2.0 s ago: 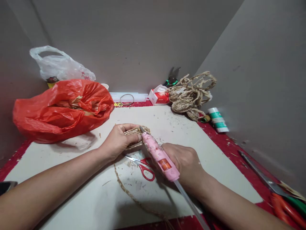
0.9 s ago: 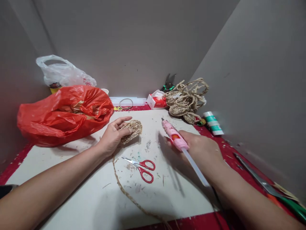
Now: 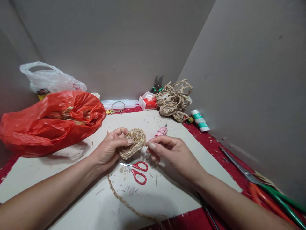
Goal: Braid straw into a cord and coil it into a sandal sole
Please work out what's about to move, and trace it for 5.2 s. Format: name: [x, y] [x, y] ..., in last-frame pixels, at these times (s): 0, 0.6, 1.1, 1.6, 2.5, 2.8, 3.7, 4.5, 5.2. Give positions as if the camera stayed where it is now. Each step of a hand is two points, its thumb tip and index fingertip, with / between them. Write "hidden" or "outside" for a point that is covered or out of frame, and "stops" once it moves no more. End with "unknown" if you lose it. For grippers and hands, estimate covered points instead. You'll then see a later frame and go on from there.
coiled straw sandal sole: [133, 142] [135, 146] [137, 149] [137, 149] [138, 150] [138, 150] [134, 148] [136, 154] [133, 154]
left hand: [135, 143]/[128, 135] [138, 147]/[131, 140] [144, 153]/[138, 144] [148, 155]/[142, 150] [148, 157]/[142, 154] [148, 157]/[141, 153] [143, 151]/[139, 147] [139, 159]/[140, 151] [132, 153]/[142, 143]
right hand: [147, 144]/[148, 149] [144, 147]/[146, 146] [151, 156]/[152, 155] [151, 158]/[153, 157] [151, 160]/[153, 159] [151, 160]/[153, 158] [151, 138]/[157, 152] [141, 150]/[151, 166] [147, 156]/[138, 141]

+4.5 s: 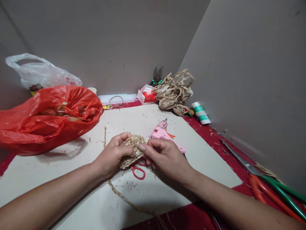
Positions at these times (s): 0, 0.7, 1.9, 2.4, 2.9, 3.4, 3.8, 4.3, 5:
coiled straw sandal sole: [133, 150] [130, 150] [134, 143] [140, 138] [140, 139] [141, 136] [140, 134] [151, 134] [147, 140]
left hand: [136, 155]/[137, 146] [128, 149]/[139, 138] [134, 137]/[125, 132] [136, 137]/[136, 136] [137, 140]/[145, 140] [137, 140]/[141, 135] [136, 139]/[137, 135] [143, 148]/[143, 142] [146, 150]/[136, 119]
right hand: [138, 145]/[149, 161] [145, 151]/[135, 136] [147, 133]/[145, 138] [144, 136]/[144, 146] [141, 138]/[141, 148] [138, 142]/[135, 141] [142, 141]/[137, 137] [143, 141]/[143, 140] [143, 151]/[149, 151]

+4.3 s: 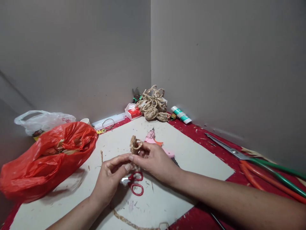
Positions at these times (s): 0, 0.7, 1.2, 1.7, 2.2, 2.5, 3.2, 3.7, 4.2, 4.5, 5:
coiled straw sandal sole: [135, 149] [134, 156] [131, 158] [135, 151] [133, 162] [132, 163] [135, 164] [134, 162] [135, 157] stops
left hand: [130, 165]/[132, 158] [132, 166]/[122, 140] [130, 167]/[120, 138] [116, 148]/[112, 138] [124, 161]/[121, 155] [130, 167]/[129, 156] [130, 169]/[133, 157] [129, 167]/[127, 156] [128, 161]/[124, 161] [128, 160]/[124, 160] [125, 160]/[121, 161]
right hand: [129, 158]/[131, 157] [133, 167]/[138, 166] [131, 172]/[137, 169] [132, 161]/[137, 160] [132, 170]/[139, 165] [133, 172]/[136, 164] [135, 173]/[138, 166] [134, 170]/[140, 164] [132, 164]/[140, 160] [133, 163]/[139, 159] [133, 165]/[139, 163]

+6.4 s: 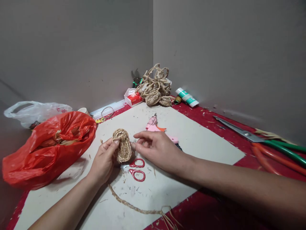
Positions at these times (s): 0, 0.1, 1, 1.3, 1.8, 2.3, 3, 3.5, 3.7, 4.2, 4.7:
coiled straw sandal sole: [123, 146] [122, 147] [122, 149] [123, 150] [123, 151] [124, 152] [122, 150] [128, 151] [128, 152] [128, 152] [127, 149]
left hand: [122, 141]/[124, 143] [121, 141]/[124, 142] [125, 146]/[126, 148] [127, 146]/[127, 146] [128, 149]/[128, 145] [130, 148]/[130, 148] [128, 147]/[128, 143] [135, 154]/[134, 155] [135, 156]/[132, 157] [134, 154]/[131, 153] [132, 151]/[132, 159]
right hand: [134, 145]/[131, 142] [136, 141]/[130, 137] [138, 143]/[131, 140] [131, 148]/[130, 150] [131, 148]/[132, 148] [130, 149]/[132, 149] [134, 152]/[127, 150] [132, 146]/[131, 148] [132, 146]/[134, 150] [131, 147]/[133, 149] [134, 130]/[137, 142]

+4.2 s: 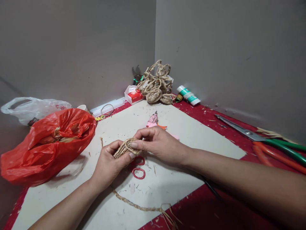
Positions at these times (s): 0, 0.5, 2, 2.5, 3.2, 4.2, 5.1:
coiled straw sandal sole: [127, 149] [127, 146] [128, 148] [128, 144] [126, 144] [115, 141] [115, 141]
left hand: [134, 152]/[131, 151] [131, 148]/[132, 157] [110, 136]/[108, 131] [119, 139]/[122, 143] [120, 140]/[121, 142] [130, 153]/[135, 159] [100, 130]/[104, 140]
right hand: [130, 145]/[133, 147] [135, 127]/[137, 140] [131, 143]/[138, 143] [132, 141]/[138, 140] [134, 138]/[135, 138] [133, 152]/[129, 132] [137, 165]/[121, 156]

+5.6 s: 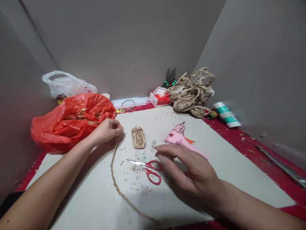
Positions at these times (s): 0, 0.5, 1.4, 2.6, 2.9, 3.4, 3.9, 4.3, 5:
braided straw cord: [117, 188] [113, 188] [116, 182] [120, 184] [115, 173] [93, 167] [94, 169] [92, 175] [117, 172]
left hand: [125, 133]/[122, 134] [159, 157]/[155, 162] [158, 152]/[154, 153] [155, 151]/[157, 154] [144, 137]/[143, 140] [131, 133]/[131, 132] [130, 133]/[131, 133] [131, 136]/[132, 136] [127, 137]/[130, 137]
right hand: [164, 159]/[155, 155] [158, 161]/[150, 151] [157, 152]/[159, 156] [160, 150]/[161, 154] [166, 136]/[168, 138] [150, 129]/[151, 132] [149, 132]/[148, 135] [141, 131]/[144, 134] [141, 134]/[144, 136]

